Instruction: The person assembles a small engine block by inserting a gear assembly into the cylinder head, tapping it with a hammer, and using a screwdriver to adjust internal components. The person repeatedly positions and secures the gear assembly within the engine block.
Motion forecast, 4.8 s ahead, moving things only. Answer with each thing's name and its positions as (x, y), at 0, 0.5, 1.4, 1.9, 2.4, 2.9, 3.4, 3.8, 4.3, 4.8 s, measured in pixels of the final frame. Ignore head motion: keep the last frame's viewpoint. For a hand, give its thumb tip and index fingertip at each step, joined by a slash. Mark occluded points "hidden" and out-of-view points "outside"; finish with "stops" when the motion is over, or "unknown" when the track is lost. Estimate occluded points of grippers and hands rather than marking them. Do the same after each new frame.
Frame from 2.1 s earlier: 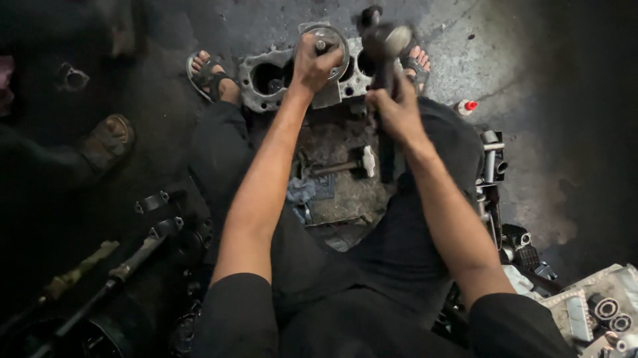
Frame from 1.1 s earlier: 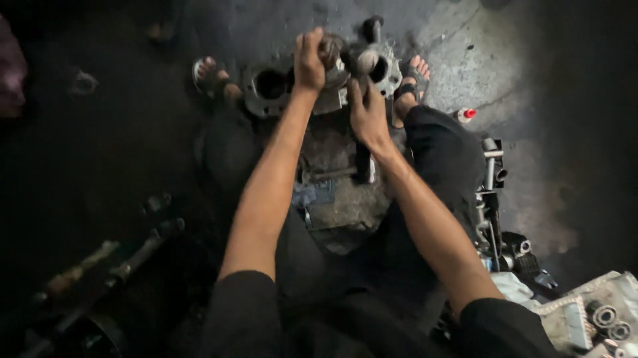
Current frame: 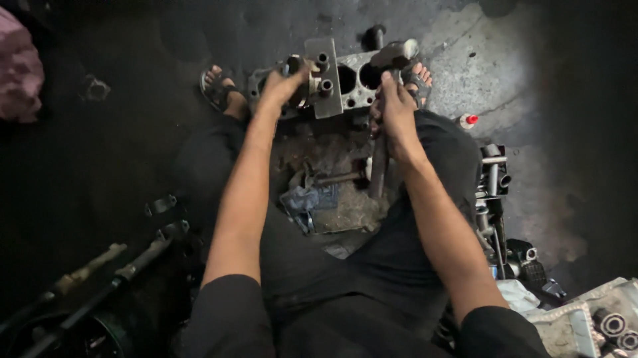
large steel-handled hammer: (386, 104) (395, 114) (397, 119) (398, 125) (393, 125) (390, 126) (389, 128) (386, 129) (391, 118) (463, 55)
steel punch: (293, 66) hidden hidden hidden hidden hidden (300, 44) (323, 50) (332, 58) (336, 59)
dark toothed clutch gear: (299, 82) (322, 65) (324, 74) (323, 63) (326, 69) stops
left hand: (309, 63)/(289, 68) (305, 94)/(340, 46) (336, 108)/(321, 69) (328, 95)/(315, 57) (319, 103)/(324, 70) (324, 105)/(325, 69) (327, 53)/(316, 59) (344, 56)/(341, 60) (354, 58)/(346, 63) (357, 62)/(344, 68)
right hand: (386, 74)/(378, 94) (399, 78)/(392, 98) (400, 84)/(391, 102) (400, 87)/(391, 104) (395, 89)/(389, 105) (387, 92)/(384, 110) (388, 92)/(384, 111) (382, 96)/(381, 114) (385, 91)/(383, 106) (479, 68)/(463, 15)

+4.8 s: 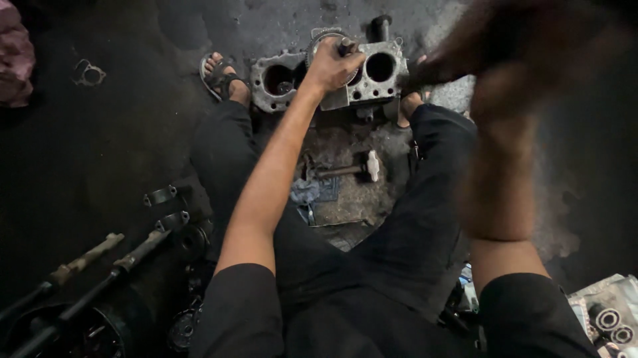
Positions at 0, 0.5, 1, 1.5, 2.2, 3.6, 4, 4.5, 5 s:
large steel-handled hammer: (488, 45) (401, 80) (374, 98) (375, 89) (383, 90) (369, 101) (371, 98) (369, 104) (382, 104)
steel punch: (345, 48) (343, 51) hidden hidden (341, 52) (330, 47) (328, 47) (286, 10) hidden
dark toothed clutch gear: (334, 58) (334, 58) (334, 58) (334, 58) (334, 58) (327, 57) (329, 60) (301, 72) hidden
brass-coloured clutch housing: hidden hidden hidden hidden hidden hidden hidden (301, 74) (269, 71)
left hand: (366, 52)/(353, 58) (365, 58)/(352, 61) (356, 62)/(357, 52) (364, 56)/(362, 53) (365, 55)/(361, 55) (341, 34)/(342, 57) (342, 33)/(343, 50) outside/(302, 12) (294, 92)/(277, 81)
right hand: (506, 59)/(491, 1) (396, 62)/(390, 74) (355, 82)/(353, 78) (357, 65)/(359, 63) (370, 58)/(366, 71) (352, 81)/(361, 87) (359, 75)/(363, 79) (359, 72)/(360, 78) (370, 67)/(372, 85)

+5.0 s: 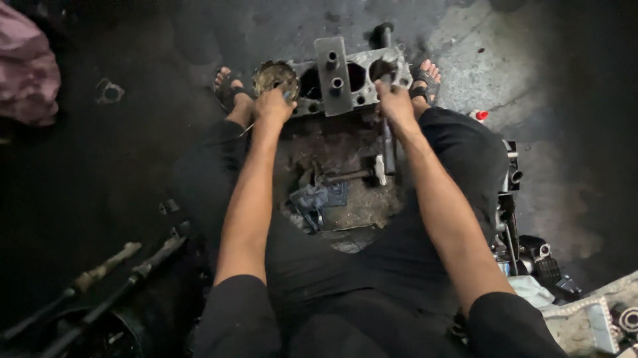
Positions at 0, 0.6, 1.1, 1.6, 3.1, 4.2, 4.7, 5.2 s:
large steel-handled hammer: (386, 107) (405, 98) stops
dark toothed clutch gear: hidden hidden hidden hidden hidden hidden (302, 65) (403, 57)
brass-coloured clutch housing: (276, 82) (277, 82) (277, 82) (277, 82) (277, 82) (275, 78) (308, 64) (405, 64)
thick steel disc: hidden hidden hidden hidden hidden (199, 302) (126, 181) (309, 67)
left hand: (300, 100)/(284, 90) (229, 25)/(237, 32) (386, 36)/(373, 36) unknown
right hand: (373, 72)/(376, 90) (320, 59)/(325, 55) (332, 134)/(337, 135) (315, 214)/(319, 212) (460, 190)/(464, 187) (266, 109)/(259, 74) (294, 33)/(305, 30) (438, 33)/(417, 31)

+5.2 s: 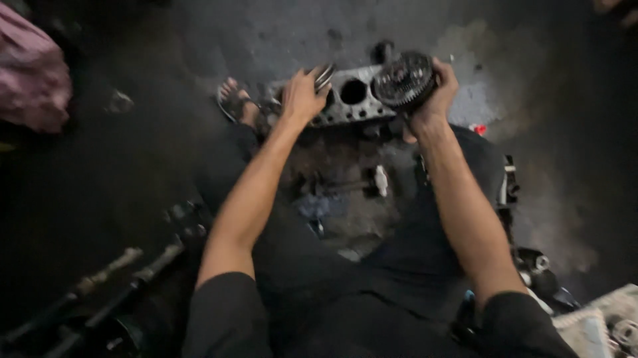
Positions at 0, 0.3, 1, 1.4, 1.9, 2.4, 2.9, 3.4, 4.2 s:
dark toothed clutch gear: (405, 80) (394, 89) (366, 110) (350, 106) (334, 102) (274, 62) (267, 55) (347, 86) (378, 123)
brass-coloured clutch housing: (407, 86) (397, 93) (381, 109) (390, 108) (407, 105) (344, 109) (340, 108) stops
thick steel disc: (315, 86) (335, 106) (327, 107) (327, 107) (327, 107) (327, 107) (327, 107) hidden hidden
left hand: (328, 83)/(326, 57) (343, 139)/(368, 104) (380, 144)/(358, 76) (367, 139)/(341, 77) (354, 124)/(330, 75) (283, 58)/(271, 48) (296, 61)/(264, 41) (338, 76)/(328, 66) (366, 133)/(356, 100)
right hand: (438, 58)/(417, 55) (431, 73)/(413, 73) (395, 86)/(374, 92) (417, 81)/(395, 87) (440, 78)/(416, 83) (358, 75)/(349, 82) (347, 88)/(354, 83) (349, 109)/(357, 79) (395, 120)/(395, 111)

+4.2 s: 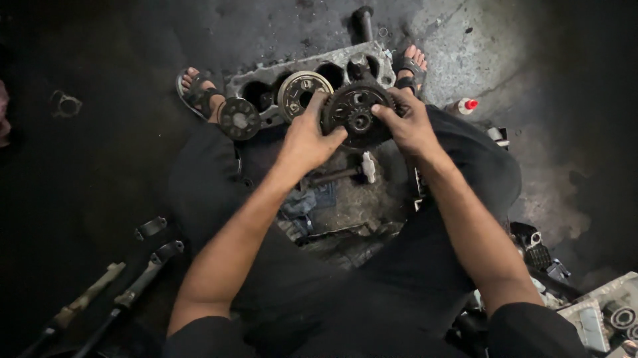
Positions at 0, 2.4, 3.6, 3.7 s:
dark toothed clutch gear: (359, 115) hidden (340, 155) (340, 153)
left hand: (344, 130)/(331, 92) (302, 42)/(270, 11) (336, 148)/(335, 139) (335, 145)/(333, 136)

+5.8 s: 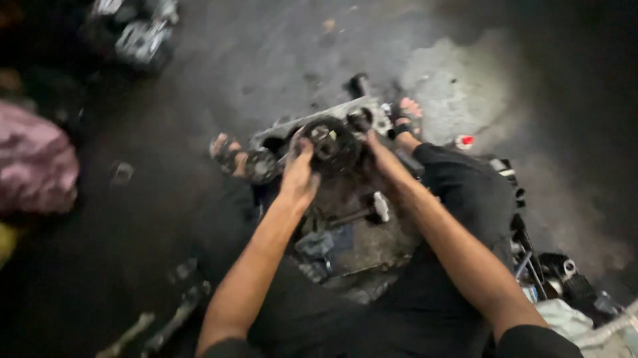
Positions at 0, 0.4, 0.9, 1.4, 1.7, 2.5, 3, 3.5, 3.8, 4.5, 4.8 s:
dark toothed clutch gear: (326, 145) (358, 127) (339, 122) (331, 145) (329, 148) (334, 158) (337, 167) (344, 180) (337, 162) (259, 142) (262, 138)
short dark steel tool: hidden hidden hidden hidden hidden hidden hidden hidden hidden (502, 258) outside
left hand: (306, 138)/(311, 128) (335, 118)/(341, 115) (310, 113)/(326, 108) (332, 130)/(329, 126) (332, 134)/(325, 128) (330, 146)/(330, 135) (338, 158)/(337, 144) (340, 172)/(343, 159) (322, 145)/(325, 138) (249, 128)/(259, 124) (256, 117)/(266, 112)
right hand: (365, 142)/(351, 143) (375, 108)/(370, 106) (363, 112)/(356, 108) (336, 133)/(335, 117) (333, 133)/(332, 117) (344, 146)/(343, 144) (348, 141)/(334, 147) (346, 143)/(331, 148) (357, 130)/(346, 134) (549, 237)/(527, 224) outside

